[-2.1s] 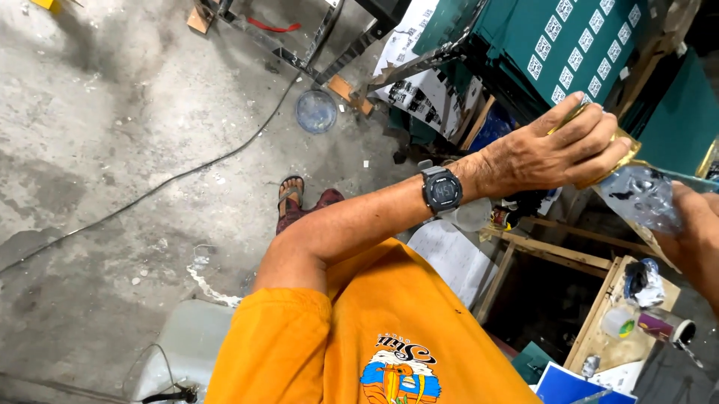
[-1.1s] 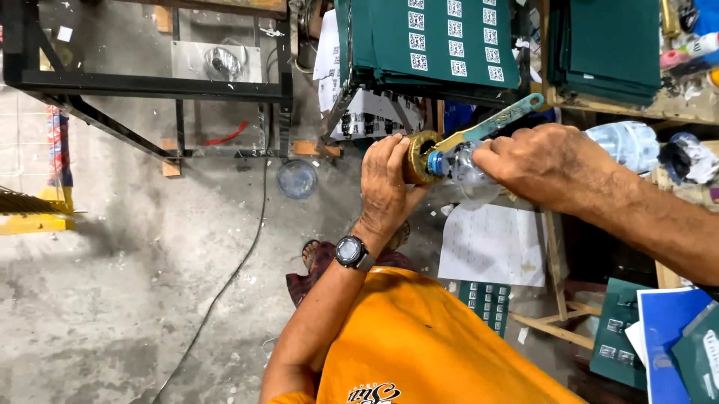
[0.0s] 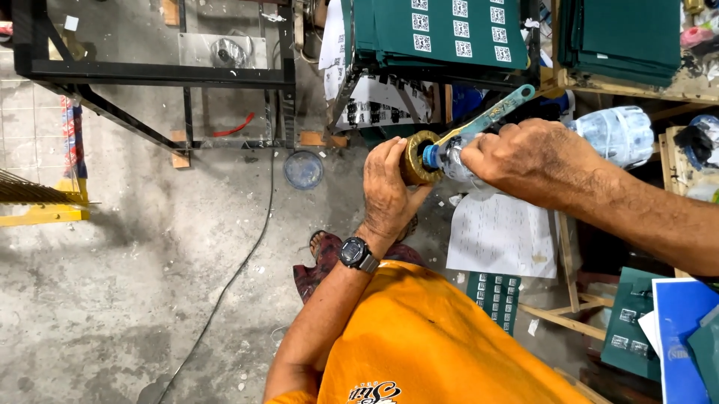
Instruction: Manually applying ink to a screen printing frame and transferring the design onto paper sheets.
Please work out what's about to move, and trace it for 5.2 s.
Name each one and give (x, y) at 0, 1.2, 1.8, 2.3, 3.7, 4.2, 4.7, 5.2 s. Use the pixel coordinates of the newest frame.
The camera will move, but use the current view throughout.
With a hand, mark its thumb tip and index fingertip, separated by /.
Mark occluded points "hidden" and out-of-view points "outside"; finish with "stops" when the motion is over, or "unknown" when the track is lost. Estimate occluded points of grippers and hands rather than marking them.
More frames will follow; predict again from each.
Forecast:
gold ink jar: (418, 158) (415, 161) (415, 165) (433, 184) (455, 195) (283, 210) (4, 172) outside
clear plastic bottle: (541, 148) (534, 144) (529, 154) (546, 214) hidden hidden hidden hidden
teal-handled spatula: (485, 119) (485, 119) (485, 119) (485, 119) (485, 119) (321, 232) outside outside
left hand: (427, 181)/(404, 141) (429, 181)/(402, 144) (427, 187)/(403, 148) (443, 206)/(423, 162) (460, 216)/(448, 166) (298, 223)/(253, 198) (60, 182)/outside outside
right hand: (492, 152)/(495, 152) (486, 154)/(493, 156) (484, 160)/(492, 163) (502, 210)/(514, 194) (573, 241)/(559, 205) (318, 239)/(311, 224) outside outside

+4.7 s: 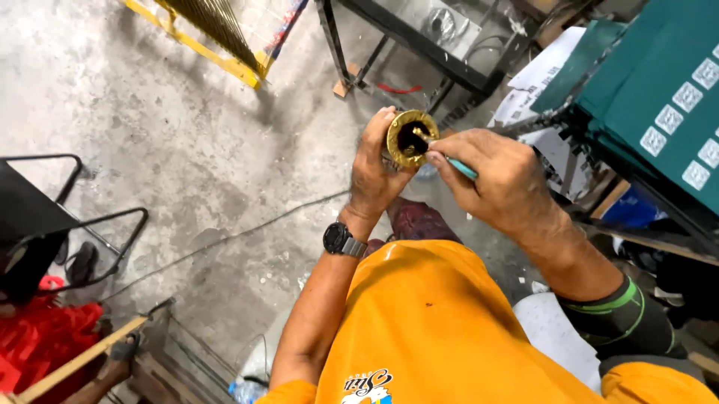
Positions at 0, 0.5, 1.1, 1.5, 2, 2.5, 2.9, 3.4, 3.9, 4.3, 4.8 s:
gold ink jar: (411, 139) (396, 16) outside outside outside outside outside outside outside outside outside
teal-handled spatula: (444, 155) outside outside outside outside outside outside outside outside outside outside
left hand: (421, 158)/(392, 119) (410, 45)/outside outside outside outside outside (486, 12)/outside (482, 7)/outside outside outside outside
right hand: (435, 159)/(439, 148) outside outside outside outside outside outside outside outside outside outside

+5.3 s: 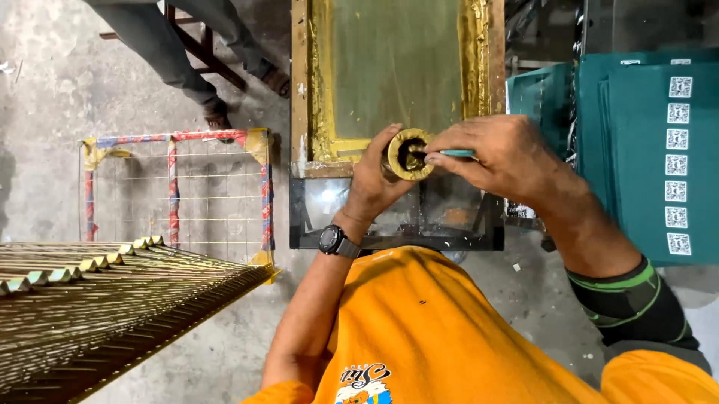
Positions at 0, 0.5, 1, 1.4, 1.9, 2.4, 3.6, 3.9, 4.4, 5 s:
gold ink jar: (410, 155) (402, 129) (398, 131) (401, 136) (399, 134) (390, 109) outside outside outside outside
teal-handled spatula: (440, 153) (443, 124) (442, 138) (428, 145) (433, 145) (424, 117) outside (341, 4) outside outside
left hand: (421, 174)/(394, 128) (404, 149)/(381, 105) (410, 147)/(375, 107) (415, 156)/(381, 112) (408, 156)/(381, 108) (393, 126)/(368, 80) outside outside outside outside
right hand: (434, 164)/(429, 149) (435, 131)/(435, 123) (431, 144)/(434, 129) (419, 153)/(421, 137) (430, 158)/(425, 140) (421, 128)/(421, 108) (404, 1)/outside (355, 31)/(349, 18) (445, 4)/outside outside

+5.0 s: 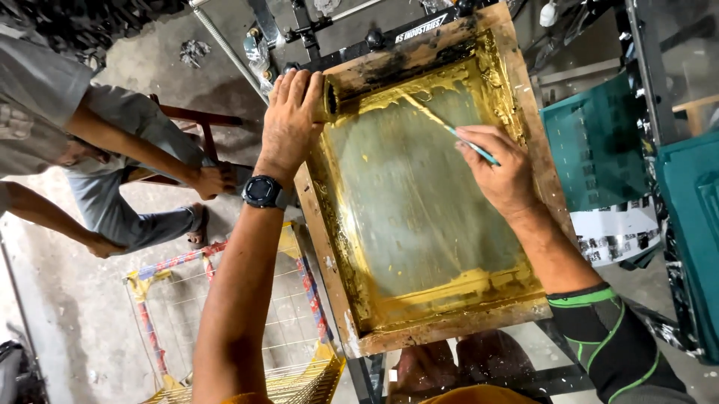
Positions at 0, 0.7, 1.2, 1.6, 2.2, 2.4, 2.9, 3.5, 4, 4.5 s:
gold ink jar: (320, 99) (338, 117) (334, 107) (304, 101) (292, 121) (321, 129) (435, 185) outside outside outside
teal-handled spatula: (451, 129) (373, 120) (450, 115) (377, 155) (483, 113) (485, 104) (485, 200) outside outside outside
left hand: (323, 125)/(316, 71) (341, 142)/(319, 95) (339, 132)/(319, 83) (315, 124)/(281, 79) (308, 140)/(270, 105) (335, 147)/(302, 113) (445, 212)/(417, 172) outside outside outside
right hand: (460, 144)/(463, 130) (370, 128)/(373, 125) (480, 120)/(469, 119) (387, 178)/(384, 174) (490, 123)/(493, 112) (495, 117)/(497, 107) (489, 194)/(497, 176) outside outside unknown

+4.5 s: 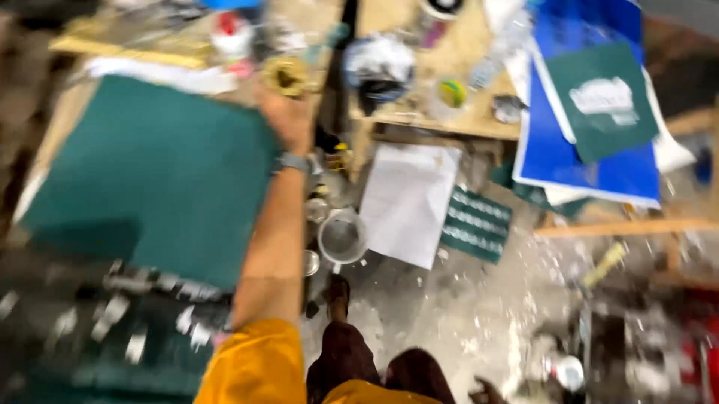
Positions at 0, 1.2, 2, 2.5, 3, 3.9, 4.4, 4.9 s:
gold ink jar: (285, 79) (191, 6) hidden hidden hidden hidden hidden hidden
green sheet with white logo: (601, 101) (555, 97) outside outside hidden outside hidden hidden

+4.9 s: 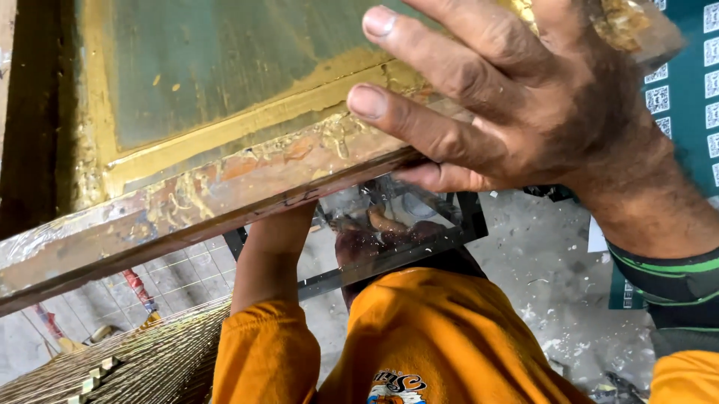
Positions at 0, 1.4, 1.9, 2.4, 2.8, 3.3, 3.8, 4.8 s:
wooden screen printing frame: (258, 73) (273, 38) (272, 29) (271, 20) (270, 13) outside outside outside
left hand: (356, 164)/(359, 163) (321, 146)/(320, 143) (313, 148)/(310, 146) (320, 131)/(315, 129) (311, 114)/(306, 113) (261, 208)/(146, 189) (308, 235)/(214, 221) (283, 210)/(184, 192)
right hand: (411, 189)/(359, 100) (424, 113)/(417, 35) unknown

